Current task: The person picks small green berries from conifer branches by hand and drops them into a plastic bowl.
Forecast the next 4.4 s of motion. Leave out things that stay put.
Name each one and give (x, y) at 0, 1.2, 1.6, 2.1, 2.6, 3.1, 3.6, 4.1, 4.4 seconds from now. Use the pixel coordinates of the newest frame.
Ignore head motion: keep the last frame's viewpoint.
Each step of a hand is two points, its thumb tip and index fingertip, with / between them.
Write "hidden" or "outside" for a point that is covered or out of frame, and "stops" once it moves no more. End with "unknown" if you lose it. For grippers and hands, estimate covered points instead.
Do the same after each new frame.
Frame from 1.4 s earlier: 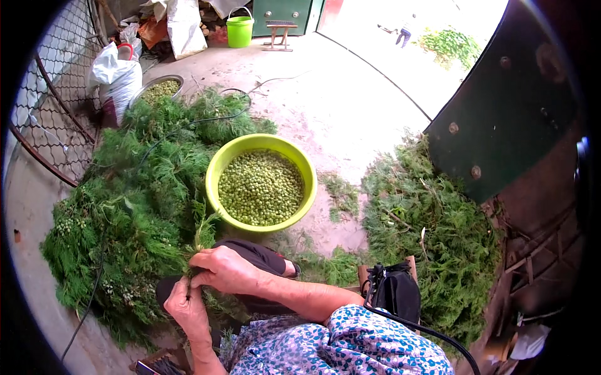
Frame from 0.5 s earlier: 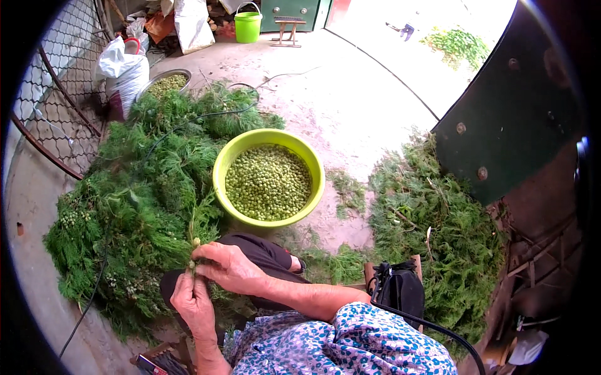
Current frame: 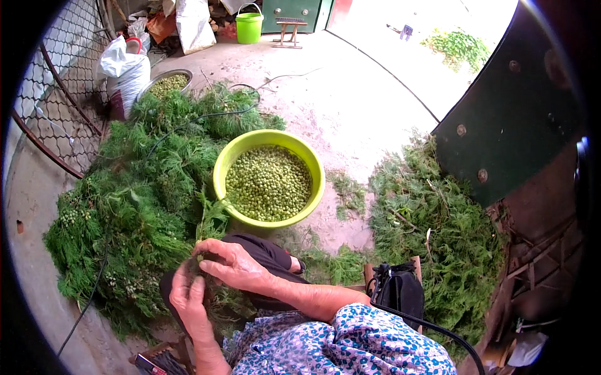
green conifer branch with berries: (201, 258) (194, 271) (199, 275) (204, 277) (204, 281) (206, 282) (204, 283) (205, 284) (197, 285)
left hand: (198, 277)/(191, 261) (199, 271)/(195, 263) (206, 274)/(202, 267) (210, 278)/(208, 271) (203, 276)/(197, 265) (199, 273)/(197, 266) (202, 275)/(201, 268) (205, 277)/(204, 271) (190, 275)/(188, 270)
right hand: (205, 265)/(198, 257) (209, 256)/(203, 253) (201, 268)/(201, 266) (202, 271)/(203, 264) (213, 249)/(208, 250) (214, 279)/(206, 264) (210, 263)/(206, 259) (209, 250)/(209, 262) (208, 270)/(200, 262)

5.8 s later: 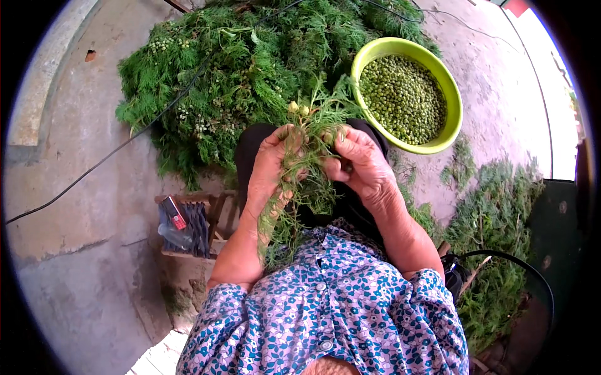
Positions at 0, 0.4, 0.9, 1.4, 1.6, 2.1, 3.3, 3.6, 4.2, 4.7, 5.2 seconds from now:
green conifer branch with berries: (302, 159) (282, 152) (271, 146) (280, 135) (280, 135) (263, 135) (324, 135) (311, 127) (308, 135) (229, 125) (229, 147)
left hand: (297, 131)/(300, 131) (268, 118)/(266, 101) (247, 95)/(257, 107) (246, 90)/(249, 85) (248, 86)/(251, 86) (218, 93)/(230, 94) (332, 147)/(327, 135) (301, 152)/(311, 144) (295, 158)/(303, 148) (208, 110)/(213, 100) (178, 113)/(181, 101)
right hand: (338, 133)/(325, 135) (426, 91)/(415, 89) (396, 93)/(391, 84) (318, 162)/(303, 144) (301, 173)/(299, 150) (389, 100)/(384, 94) (334, 125)/(329, 98) (371, 97)/(371, 87) (384, 98)/(379, 97) (382, 92)/(380, 85) (258, 200)/(267, 187)

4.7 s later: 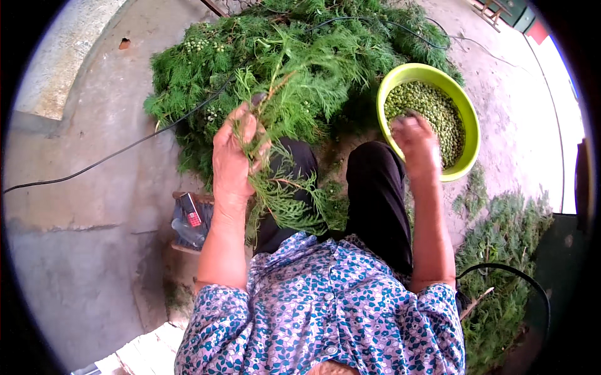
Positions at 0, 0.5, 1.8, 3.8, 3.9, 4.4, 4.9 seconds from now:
green conifer branch with berries: (268, 131) (261, 151) hidden hidden hidden hidden hidden
left hand: (251, 114)/(253, 105) (216, 112)/(220, 101) (275, 119)/(278, 119) (224, 75)/(238, 73) (222, 75)/(236, 74) (223, 65)/(236, 66) (256, 64)/(259, 69)
right hand: (408, 118)/(407, 111) (282, 206)/(291, 195) (412, 152)/(416, 148) (383, 191)/(387, 187) (376, 190)/(381, 184) (358, 174)/(360, 167) (345, 162)/(348, 159)

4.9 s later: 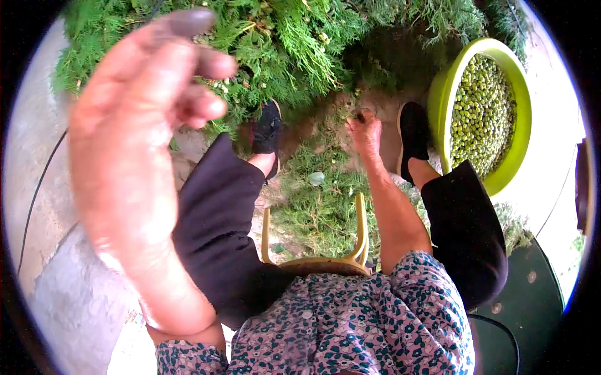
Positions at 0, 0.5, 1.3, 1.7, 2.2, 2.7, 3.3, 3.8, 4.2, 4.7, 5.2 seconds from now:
small conifer sprig: (357, 115) (303, 75) (365, 69) (359, 64) (369, 72) (496, 87) hidden hidden hidden hidden hidden
left hand: (176, 46)/(200, 32) (285, 88)/(289, 62) (382, 72)/(361, 35) outside/(328, 6) (394, 25)/(377, 52) (397, 56)/(386, 57) (446, 178)/(428, 175) (405, 263)/(406, 254) (398, 11)/(401, 10) (119, 42)/(177, 10) (108, 59)/(155, 26)
right hand: (349, 118)/(353, 114) (298, 80)/(301, 67) (380, 101)/(384, 70) (432, 78)/(407, 46) (380, 83)/(362, 66) (518, 94)/(498, 81) (532, 92)/(521, 77) (548, 104)/(549, 97) (366, 116)/(368, 110) (333, 159)/(334, 153) (353, 103)/(356, 98)

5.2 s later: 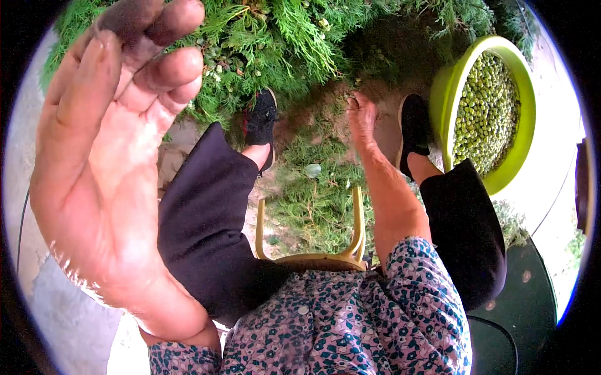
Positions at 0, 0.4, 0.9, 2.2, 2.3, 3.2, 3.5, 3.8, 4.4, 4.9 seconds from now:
conifer twig with berry cluster: hidden hidden hidden hidden hidden hidden hidden hidden (399, 46) (436, 54)
left hand: (72, 73)/(123, 26) (64, 85)/(114, 32) (76, 62)/(136, 11) (221, 47)/(249, 29) (144, 79)/(184, 42) (237, 68)/(257, 39) (273, 80)/(282, 52) (299, 88)/(294, 65) (272, 63)/(268, 36) (199, 46)/(206, 28)
right hand: (350, 96)/(353, 90) (349, 103)/(349, 97) (358, 83)/(361, 81) (334, 158)/(335, 158) (326, 166)/(328, 165) (399, 94)/(401, 78) (415, 62)/(412, 48) (371, 57)/(369, 44) (378, 75)/(369, 66) (370, 72)/(361, 65)

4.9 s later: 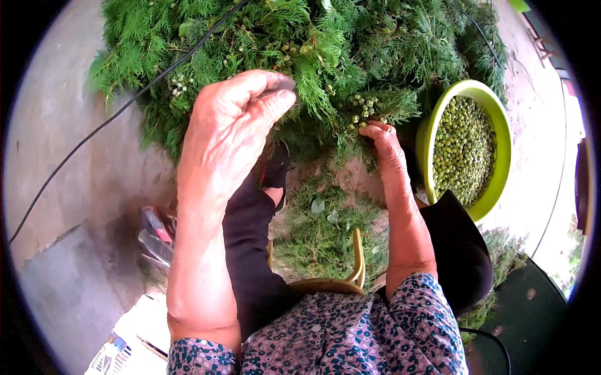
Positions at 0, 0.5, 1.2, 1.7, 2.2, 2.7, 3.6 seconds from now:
conifer twig with berry cluster: (368, 110) (382, 99) (389, 72) (395, 75) (395, 75) hidden hidden
bushy conifer branch with berries: (394, 54) (394, 54) (394, 54) (394, 54) (386, 34) (354, 21) (310, 34)
left hand: (289, 100)/(286, 90) (283, 100)/(283, 86) (316, 115)/(309, 102) (328, 112)/(323, 98) (330, 110)/(323, 99) (317, 76)/(319, 63) (266, 25)/(268, 18)
right hand: (367, 128)/(360, 124) (381, 118)/(385, 110) (364, 100)/(367, 95) (411, 102)/(415, 100) (394, 30)/(392, 31) (397, 34)/(396, 28) (371, 70)/(371, 62)

